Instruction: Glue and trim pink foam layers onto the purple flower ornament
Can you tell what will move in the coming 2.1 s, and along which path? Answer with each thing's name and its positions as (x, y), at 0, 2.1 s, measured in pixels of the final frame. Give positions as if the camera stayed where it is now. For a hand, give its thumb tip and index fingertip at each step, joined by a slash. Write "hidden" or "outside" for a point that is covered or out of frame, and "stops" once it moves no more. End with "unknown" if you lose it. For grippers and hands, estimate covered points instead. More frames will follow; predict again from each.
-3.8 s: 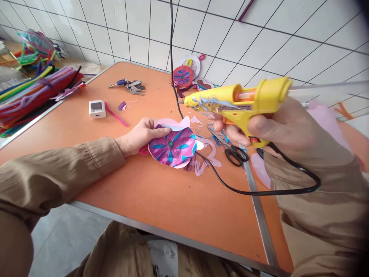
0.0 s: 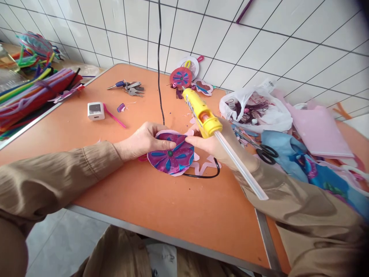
left hand: (182, 148)/(177, 144) (177, 139)/(172, 142)

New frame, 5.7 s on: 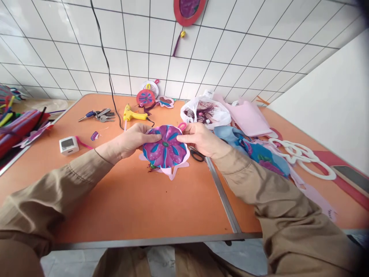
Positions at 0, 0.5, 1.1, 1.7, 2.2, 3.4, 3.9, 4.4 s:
purple flower ornament with pink backing: (165, 146) (164, 168) (157, 195) (158, 195) (157, 196) (157, 198) (162, 194) (161, 177)
pink foam outline cutout: (173, 168) (170, 163) (168, 159) (179, 155) (182, 149) (171, 126) (169, 153) (158, 159)
left hand: (169, 139)/(160, 143) (169, 158)/(161, 169) (165, 180)/(155, 189) (163, 177)/(152, 188) (162, 179)/(151, 189) (164, 181)/(151, 190) (159, 173)/(150, 185) (160, 167)/(157, 181)
right hand: (176, 139)/(177, 137) (173, 160)/(175, 159) (173, 155)/(173, 149) (178, 147)/(185, 146) (182, 141)/(182, 141) (169, 126)/(167, 129) (176, 145)/(166, 138) (171, 147)/(161, 150)

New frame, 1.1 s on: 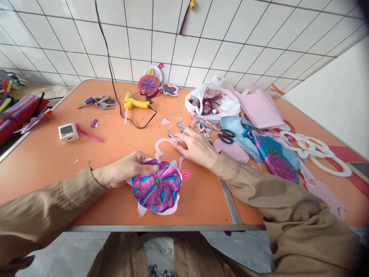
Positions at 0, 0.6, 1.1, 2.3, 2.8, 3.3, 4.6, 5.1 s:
purple flower ornament with pink backing: (157, 185) (157, 185) (156, 185) (156, 187) (161, 184) (160, 166) (162, 165) (164, 162)
pink foam outline cutout: (170, 149) (181, 145) (185, 139) (174, 114) (171, 143) (158, 147) stops
left hand: (165, 170)/(155, 179) (163, 167)/(152, 178) (162, 169)/(150, 178) (164, 170)/(151, 179) (159, 162)/(149, 174) (160, 156)/(156, 171) (157, 162)/(161, 167) (155, 149)/(151, 168)
right hand: (175, 145)/(175, 139) (180, 137)/(188, 136) (185, 131)/(185, 131) (171, 114)/(169, 118) (179, 135)/(168, 127) (173, 136)/(162, 139) (163, 155)/(167, 161) (165, 147)/(170, 152)

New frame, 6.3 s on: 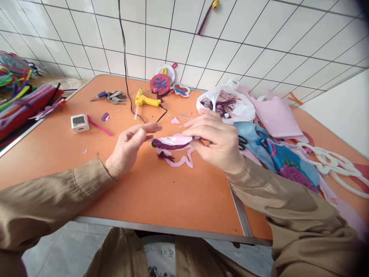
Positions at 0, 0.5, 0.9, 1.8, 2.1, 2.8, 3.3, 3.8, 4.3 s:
purple flower ornament with pink backing: (173, 142) (190, 182) (182, 178) (168, 153) (166, 154) (164, 153) (162, 152) (165, 157) (163, 156)
black-handled scissors: (221, 137) (221, 137) (221, 137) (221, 137) (221, 137) (214, 140) (215, 124) (204, 155) (199, 160)
left hand: (147, 126)/(158, 129) (167, 154)/(182, 142) (171, 171)/(174, 164) (168, 150)/(165, 151) (166, 143)/(163, 148) (165, 142)/(163, 147) (164, 141)/(162, 146) (162, 146)/(162, 147) (162, 144)/(160, 146)
right hand: (185, 135)/(183, 140) (183, 165)/(181, 168) (183, 165)/(183, 166) (174, 146)/(186, 152) (174, 144)/(183, 153) (220, 145)/(214, 141) (220, 131)/(208, 123) (217, 170)/(190, 161) (207, 173)/(190, 166)

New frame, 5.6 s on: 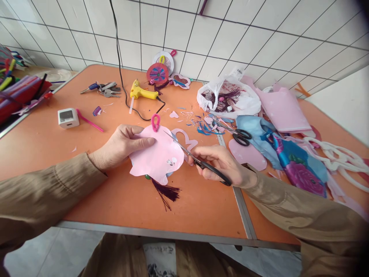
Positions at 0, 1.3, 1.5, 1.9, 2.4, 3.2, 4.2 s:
black-handled scissors: (196, 159) (196, 162) (195, 162) (196, 162) (196, 161) (195, 162) (204, 139)
right hand: (200, 174)/(191, 167) (197, 179)/(192, 170) (197, 177)/(191, 170) (200, 176)/(191, 170) (204, 176)/(189, 168) (204, 180)/(187, 170) (206, 156)/(193, 145)

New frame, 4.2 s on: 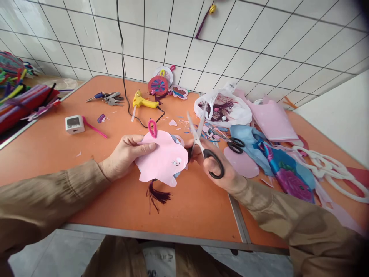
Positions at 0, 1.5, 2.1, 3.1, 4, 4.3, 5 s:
purple flower ornament with pink backing: (162, 158) (158, 170) (157, 172) (157, 173) stops
black-handled scissors: (200, 146) (194, 158) (195, 163) stops
left hand: (160, 146)/(158, 149) (168, 159)/(163, 163) (166, 159)/(155, 163) (168, 160)/(162, 161) (168, 161)/(155, 162) (168, 161)/(156, 162) (168, 161)/(149, 162)
right hand: (202, 161)/(190, 151) (213, 173)/(186, 171) (195, 183)/(187, 170) (198, 184)/(191, 175) (209, 188)/(196, 180) (207, 186)/(188, 178) (211, 189)/(190, 178)

